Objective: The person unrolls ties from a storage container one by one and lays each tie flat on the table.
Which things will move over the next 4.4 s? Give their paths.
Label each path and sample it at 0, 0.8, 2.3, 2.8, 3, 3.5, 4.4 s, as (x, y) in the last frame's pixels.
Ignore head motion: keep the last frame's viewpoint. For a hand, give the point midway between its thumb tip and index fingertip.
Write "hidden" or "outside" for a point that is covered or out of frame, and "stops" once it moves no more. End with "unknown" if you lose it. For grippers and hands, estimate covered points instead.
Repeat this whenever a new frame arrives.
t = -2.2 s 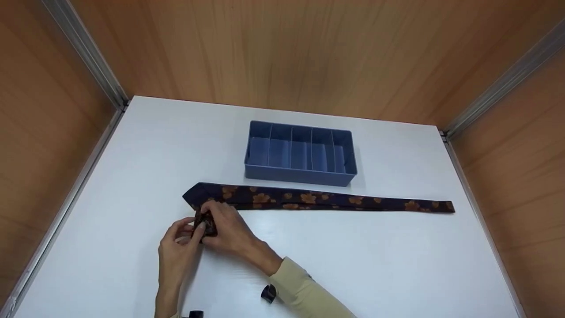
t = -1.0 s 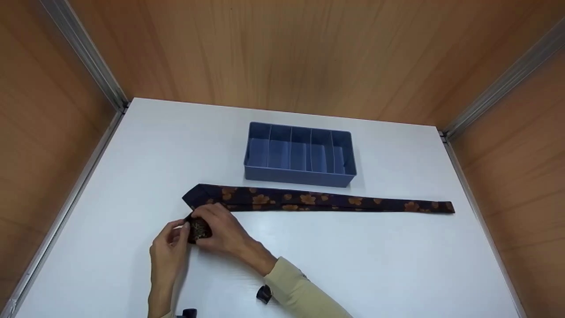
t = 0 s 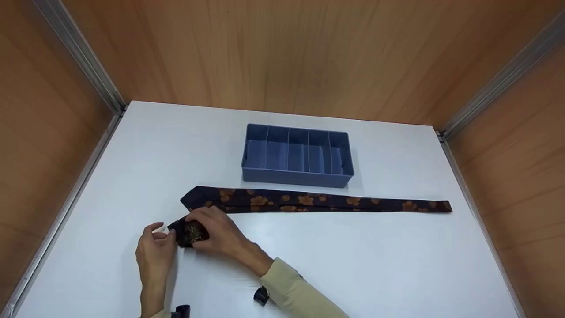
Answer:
dark tie with small gold floral pattern: (190, 232) (200, 232) (208, 231) (213, 232) (215, 232) stops
left hand: (164, 227) (183, 226) (191, 237) stops
right hand: (187, 231) (195, 232) (205, 234) (211, 232) (214, 230) (219, 230) (228, 230)

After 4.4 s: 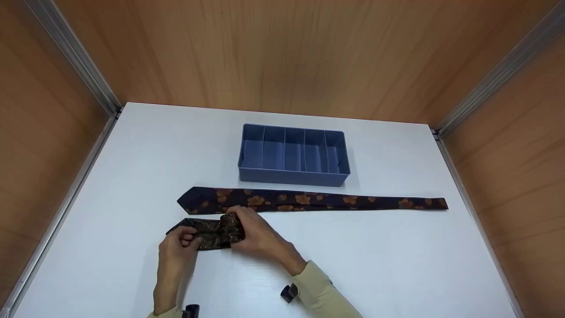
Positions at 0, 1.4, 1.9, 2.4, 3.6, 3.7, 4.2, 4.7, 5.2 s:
dark tie with small gold floral pattern: (217, 232) (229, 232) (230, 232) (231, 233) (235, 233) (235, 233) (239, 232) stops
left hand: (193, 237) (218, 228) stops
right hand: (226, 230) (234, 225) (240, 225) (245, 225) (262, 226) (265, 226) (271, 227) (276, 226) (281, 226)

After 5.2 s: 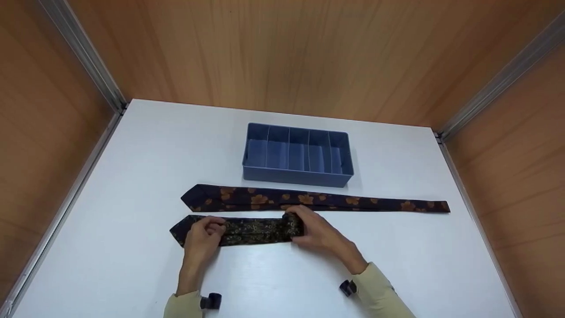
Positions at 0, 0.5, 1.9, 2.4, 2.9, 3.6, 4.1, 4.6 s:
dark tie with small gold floral pattern: (245, 231) (248, 231) (253, 231) (256, 231) (258, 230) (261, 231) stops
right hand: (284, 225) (291, 226) (304, 228) (310, 227) (314, 228) (323, 228) (328, 227) (333, 228)

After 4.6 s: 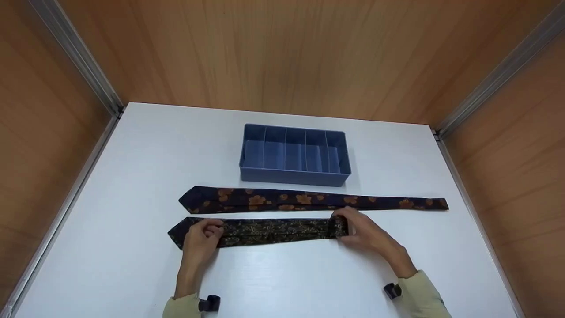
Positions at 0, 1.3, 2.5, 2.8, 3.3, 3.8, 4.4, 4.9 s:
dark tie with small gold floral pattern: (264, 231) (269, 231) (274, 231) (276, 230) (279, 230) (282, 231) (284, 230) (288, 230)
right hand: (331, 227) (346, 228) (357, 228) (360, 228) (368, 230) (375, 230) (380, 230) (386, 231)

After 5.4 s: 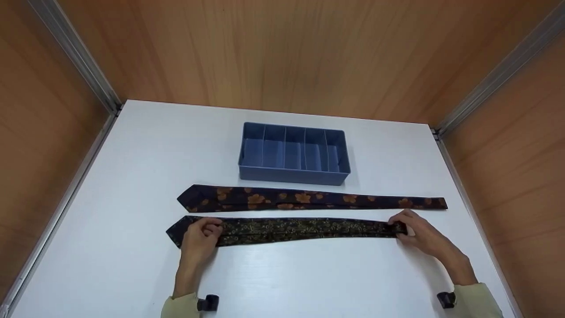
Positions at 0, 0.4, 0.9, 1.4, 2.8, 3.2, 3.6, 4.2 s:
dark tie with small gold floral pattern: (290, 229) (291, 229) (293, 228) (296, 229) (300, 228) (302, 228) stops
right hand: (390, 231) (391, 231) (396, 231) (403, 233) (414, 233) (420, 233) (424, 233) (428, 232)

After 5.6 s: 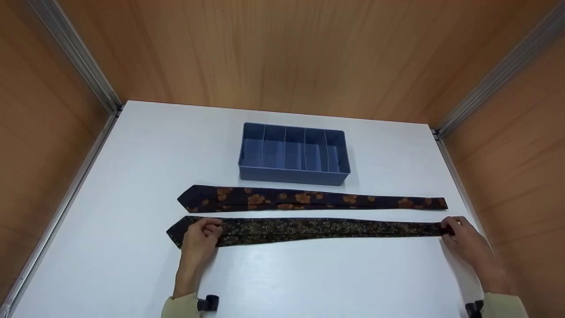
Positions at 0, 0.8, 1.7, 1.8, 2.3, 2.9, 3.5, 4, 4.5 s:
left hand: (217, 226) (217, 226) (217, 227) (217, 226) (216, 226) (214, 224) (206, 214) (202, 204) (201, 196)
right hand: (440, 232) (454, 231) (451, 228) (451, 228) (453, 226) (456, 220) (452, 214) (446, 209) (436, 204)

